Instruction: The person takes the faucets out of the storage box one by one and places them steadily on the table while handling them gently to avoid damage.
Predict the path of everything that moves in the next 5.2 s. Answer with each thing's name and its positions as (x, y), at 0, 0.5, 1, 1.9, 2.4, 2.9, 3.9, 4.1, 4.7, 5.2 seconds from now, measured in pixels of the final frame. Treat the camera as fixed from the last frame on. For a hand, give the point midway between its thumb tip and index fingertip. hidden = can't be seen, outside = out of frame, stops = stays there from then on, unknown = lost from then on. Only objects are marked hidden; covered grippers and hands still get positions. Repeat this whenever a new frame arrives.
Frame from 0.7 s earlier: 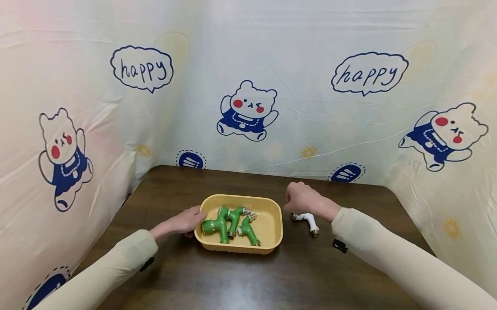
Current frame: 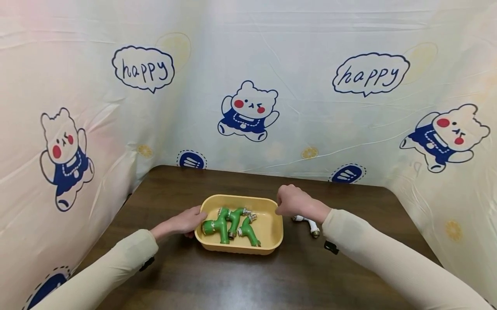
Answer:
right hand: (276, 210) (271, 212) (265, 216) (260, 217) (256, 220) (253, 223) (249, 229) (247, 232) (246, 233) (243, 234)

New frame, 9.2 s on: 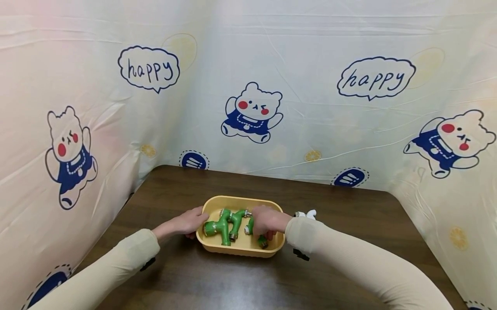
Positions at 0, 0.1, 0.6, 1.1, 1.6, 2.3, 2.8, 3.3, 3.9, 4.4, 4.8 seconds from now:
green faucet: (254, 229) (254, 229) (254, 228) (254, 228) (255, 227) (255, 225) (256, 224) (256, 222) (257, 221) stops

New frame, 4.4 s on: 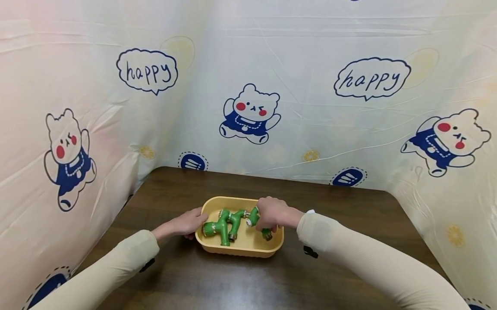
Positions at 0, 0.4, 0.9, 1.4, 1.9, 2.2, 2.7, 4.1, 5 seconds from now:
green faucet: (257, 220) (258, 219) (260, 218) (262, 216) (264, 215) (267, 214) (270, 212) (284, 211) (291, 212)
right hand: (254, 227) (254, 227) (257, 226) (259, 224) (262, 224) (265, 223) (270, 221) (282, 221) (289, 222)

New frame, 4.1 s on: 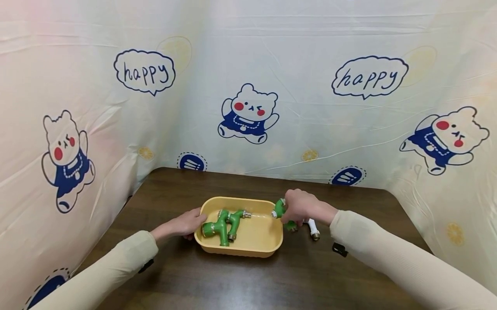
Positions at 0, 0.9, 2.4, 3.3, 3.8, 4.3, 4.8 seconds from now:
green faucet: (283, 211) (290, 211) (298, 216) (302, 218) (305, 218) (309, 220) (313, 220)
right hand: (280, 221) (288, 222) (294, 226) (299, 228) (302, 229) (307, 230) (309, 230)

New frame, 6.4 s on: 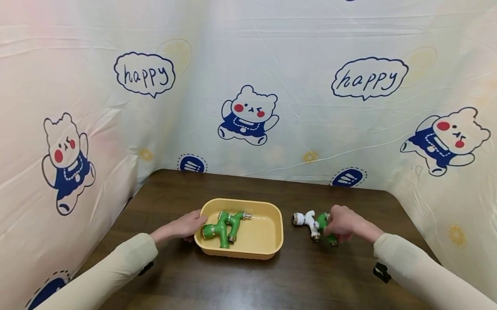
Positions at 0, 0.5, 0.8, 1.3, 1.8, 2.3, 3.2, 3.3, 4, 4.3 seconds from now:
green faucet: (325, 225) (328, 225) (330, 224) (334, 224) (336, 226) (337, 226) (339, 226) (339, 226) (343, 226) (345, 227)
right hand: (323, 236) (325, 235) (327, 235) (331, 235) (333, 235) (335, 236) (336, 236) (337, 236) (342, 236) (344, 236)

